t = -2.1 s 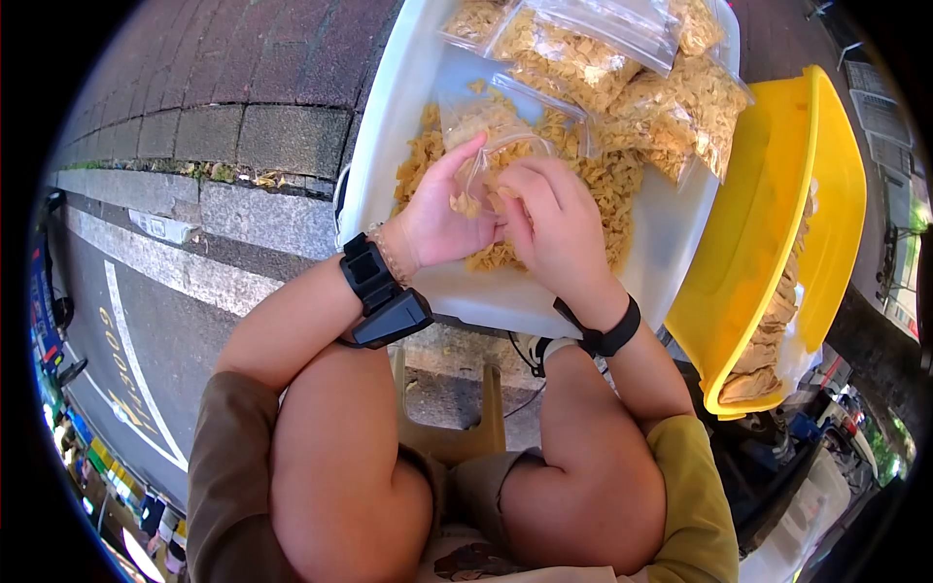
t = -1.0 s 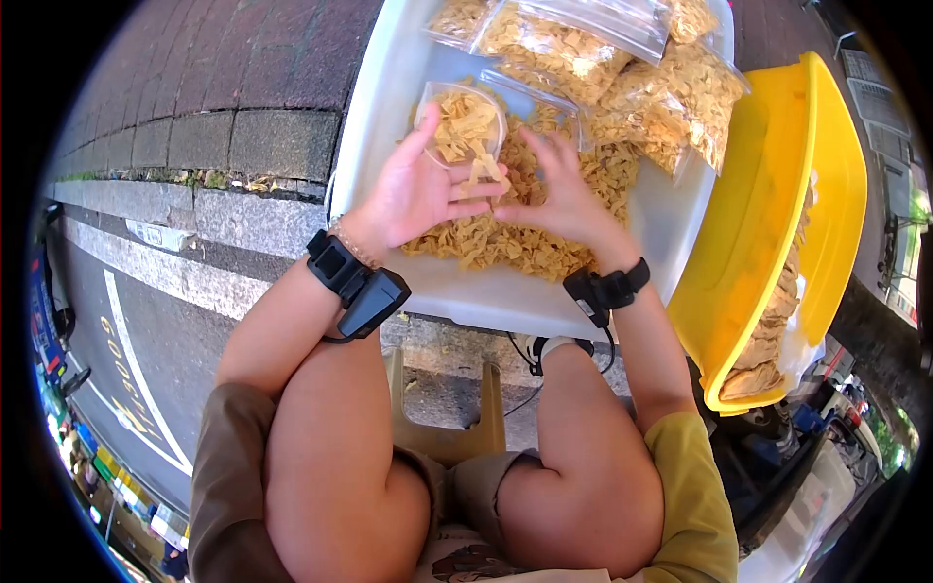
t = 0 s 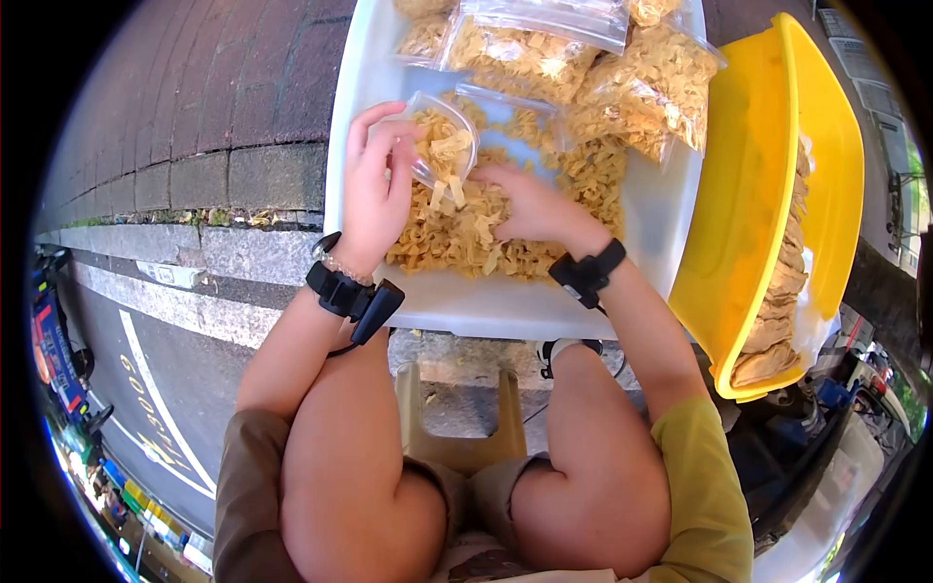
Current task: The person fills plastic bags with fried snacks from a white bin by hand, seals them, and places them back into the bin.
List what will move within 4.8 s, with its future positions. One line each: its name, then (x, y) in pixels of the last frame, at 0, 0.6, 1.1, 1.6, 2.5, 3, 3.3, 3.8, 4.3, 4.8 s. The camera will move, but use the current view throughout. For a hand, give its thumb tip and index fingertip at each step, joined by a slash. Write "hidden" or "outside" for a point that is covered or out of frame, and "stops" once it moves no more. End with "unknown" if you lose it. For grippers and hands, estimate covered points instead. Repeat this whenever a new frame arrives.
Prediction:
clear zip bag of fried snacks: (442, 140) (449, 174) (453, 159) (449, 162) (464, 178) (468, 158) (464, 154) (493, 163) (477, 174) (476, 172)
handful of fried snack strips: (478, 207) (505, 214) (522, 187) (481, 193) (467, 181) (468, 155) hidden hidden hidden hidden
left hand: (401, 140)/(408, 119) (410, 157)/(445, 120) (457, 195)/(465, 131) (488, 220)/(486, 142) (462, 204)/(474, 137) (429, 172)/(458, 126) (457, 208)/(502, 165) (468, 236)/(472, 113) (495, 215)/(482, 144) (496, 200)/(476, 139)
right hand: (499, 225)/(476, 171) (524, 234)/(519, 179) (538, 226)/(539, 156) (502, 211)/(496, 183) (493, 201)/(482, 169) (473, 234)/(454, 187) (470, 221)/(459, 199) (503, 202)/(501, 192) (506, 171)/(522, 126) (498, 189)/(504, 141)

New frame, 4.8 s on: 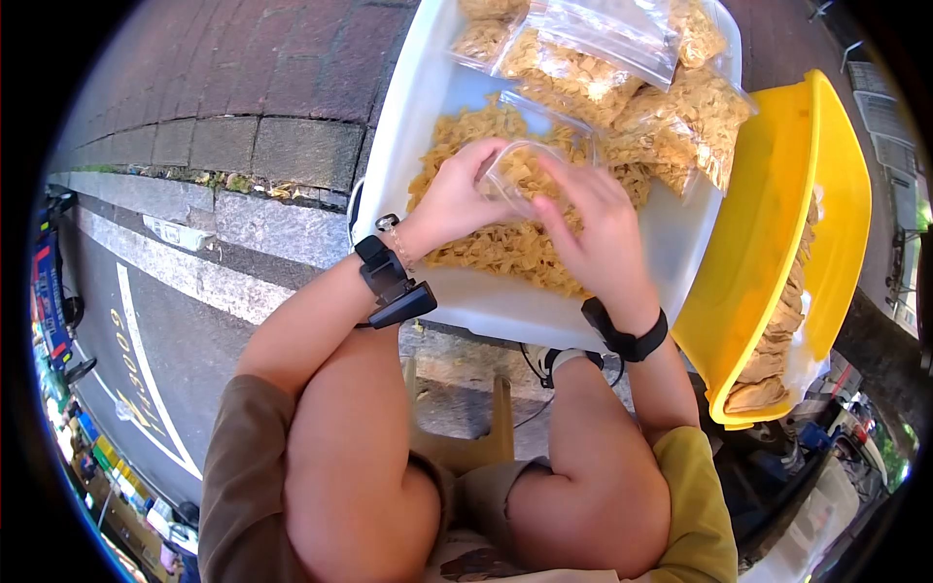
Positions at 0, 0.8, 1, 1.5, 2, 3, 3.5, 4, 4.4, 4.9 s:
clear zip bag of fried snacks: (522, 178) (509, 196) (507, 183) (527, 189) (520, 184) (520, 187) (524, 279) (527, 283) (533, 225) (527, 232)
handful of fried snack strips: hidden hidden hidden hidden (549, 233) (608, 178) (576, 222) (589, 232) (612, 205) (546, 195)
left hand: (535, 208)/(523, 147) (519, 197)/(533, 165) (514, 175)/(519, 145) (532, 218)/(531, 144) (531, 210)/(527, 146) (535, 213)/(526, 143) (481, 307)/(559, 236) (477, 321)/(560, 270) (530, 262)/(569, 197) (532, 214)/(526, 172)
right hand: (543, 198)/(556, 153) (540, 217)/(534, 195) (598, 194)/(606, 177) (522, 269)/(508, 199) (561, 252)/(547, 208) (619, 198)/(632, 162) (591, 235)/(588, 211) (607, 240)/(609, 212) (611, 219)/(621, 189) (545, 215)/(547, 185)

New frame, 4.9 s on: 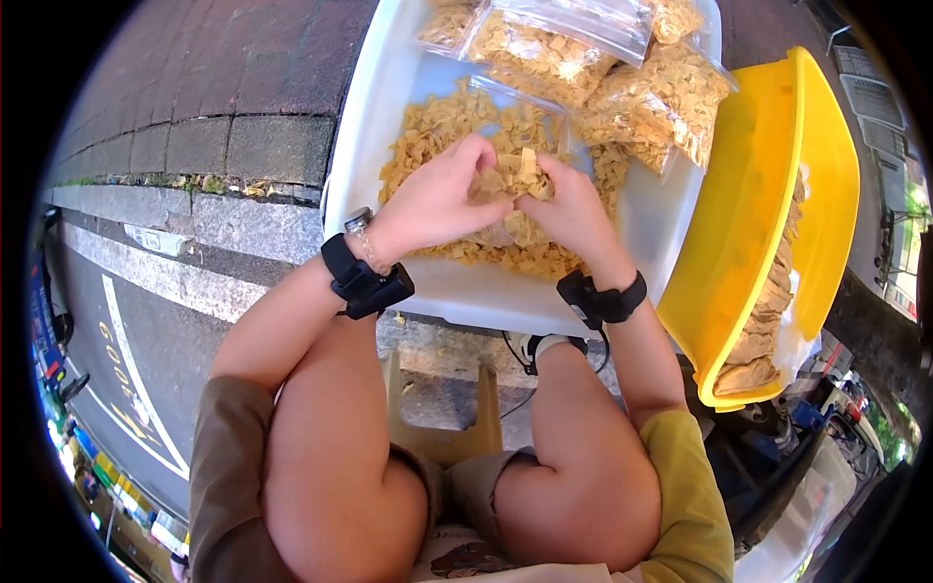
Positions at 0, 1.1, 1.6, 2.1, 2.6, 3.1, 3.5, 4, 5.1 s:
clear zip bag of fried snacks: (499, 216) (511, 210) (501, 217) (485, 212) (497, 235) (478, 199) (480, 193) (495, 194) (489, 191)
handful of fried snack strips: (518, 178) (558, 168) (522, 200) (502, 189) (518, 209) (512, 186) (489, 171) (546, 180) hidden
left hand: (502, 197)/(496, 154) (510, 179)/(507, 181) (483, 180)/(489, 185) (479, 175)/(473, 176) (480, 206)/(489, 183) (448, 180)/(470, 148) (454, 197)/(483, 169) (480, 184)/(485, 161) (478, 156)/(477, 157)
right hand: (517, 198)/(518, 168) (567, 180)/(564, 183) (526, 209)/(536, 197) (515, 206)/(518, 168) (513, 222)/(518, 169) (495, 258)/(490, 214) (466, 242)/(464, 230) (527, 239)/(512, 218) (496, 202)/(492, 174)

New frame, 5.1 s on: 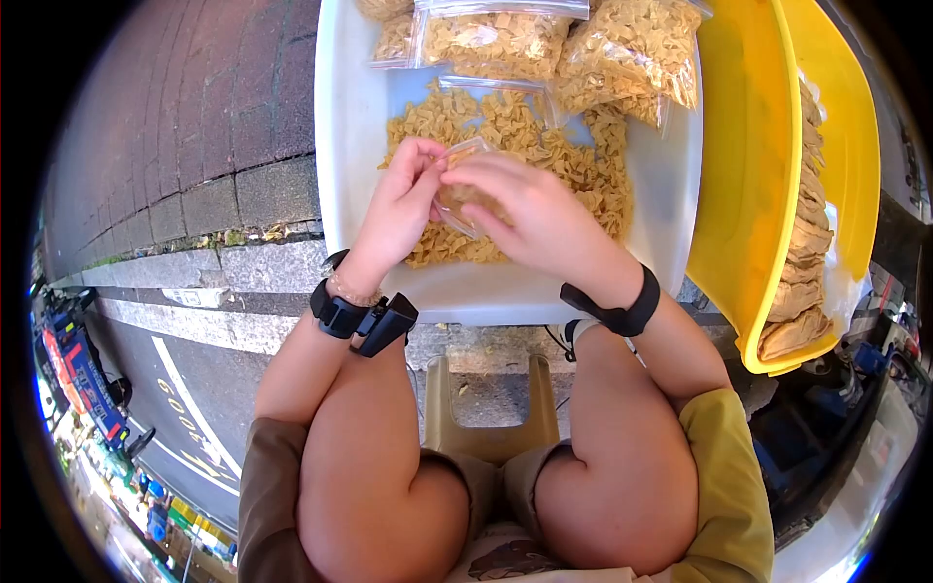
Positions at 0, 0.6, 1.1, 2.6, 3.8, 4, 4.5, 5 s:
clear zip bag of fried snacks: (469, 189) (477, 181) (457, 213) (460, 174) (458, 209) (462, 207) (445, 223) (467, 218)
left hand: (447, 158)/(449, 158) (454, 172)/(449, 170) (460, 277)/(499, 183) (485, 212)/(468, 149) (483, 207)/(474, 156) (486, 218)/(482, 161) (472, 201)/(479, 165) (483, 213)/(487, 168)
right hand: (468, 201)/(454, 175) (457, 208)/(452, 203) (485, 255)/(452, 251) (481, 191)/(477, 147) (481, 218)/(469, 166) (463, 238)/(450, 192) (466, 217)/(444, 190) (556, 225)/(531, 129)

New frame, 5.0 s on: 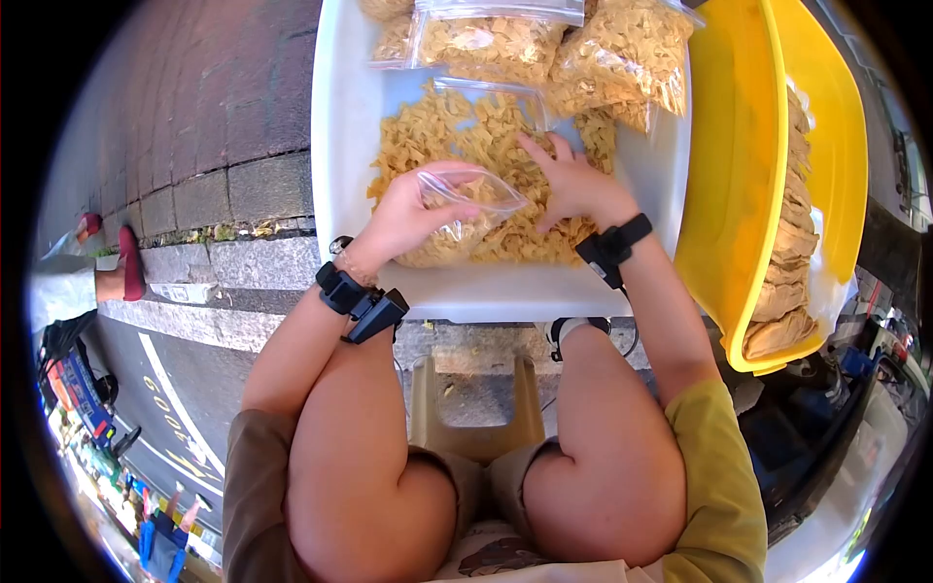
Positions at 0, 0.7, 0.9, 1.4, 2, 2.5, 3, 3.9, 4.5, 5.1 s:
handful of fried snack strips: (528, 172) (523, 168) (534, 164) (472, 168) (458, 171) (450, 174) (456, 188) hidden hidden hidden
left hand: (474, 211)/(478, 168) (476, 213)/(476, 162) (481, 213)/(478, 159) (480, 217)/(472, 173) (477, 213)/(469, 168) (473, 200)/(470, 151) (484, 215)/(486, 172) (474, 203)/(478, 154) (476, 221)/(484, 161) (483, 219)/(489, 162)
right hand: (545, 225)/(522, 131) (527, 192)/(512, 154) (542, 179)/(510, 143) (490, 186)/(485, 156) (489, 201)/(461, 171) (468, 216)/(456, 189) (486, 190)/(466, 169) (505, 189)/(499, 166) (490, 213)/(462, 197) (492, 217)/(478, 206)

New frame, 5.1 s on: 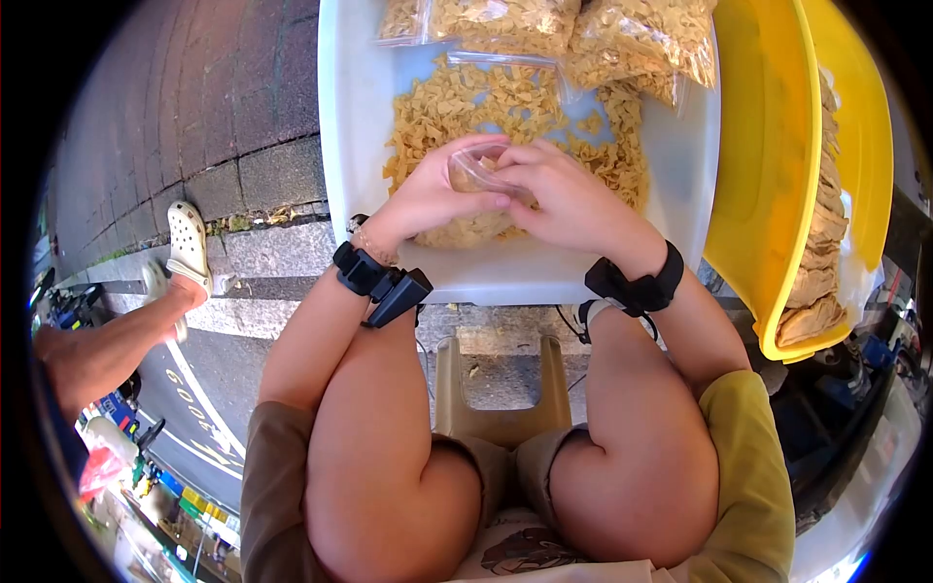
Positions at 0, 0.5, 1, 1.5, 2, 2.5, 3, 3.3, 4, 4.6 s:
clear zip bag of fried snacks: (474, 200) (469, 200) (473, 198) (476, 191) (487, 187) (486, 195) (484, 186) (487, 186) stops
left hand: (506, 196)/(510, 137) (503, 183)/(510, 144) (498, 173)/(504, 158) (484, 142)/(495, 137) (479, 134)/(485, 135) (490, 148)/(497, 143) (463, 129)/(463, 133) (470, 132)/(473, 133) (490, 155)/(492, 145) (504, 179)/(505, 147)
right hand: (516, 194)/(500, 183) (502, 183)/(480, 170) (510, 183)/(486, 158) (545, 157)/(549, 137) (538, 143)/(540, 143) (517, 153)/(519, 150) (519, 154)/(518, 148) (516, 154)/(517, 152) (521, 160)/(523, 159) (524, 162)/(523, 152)

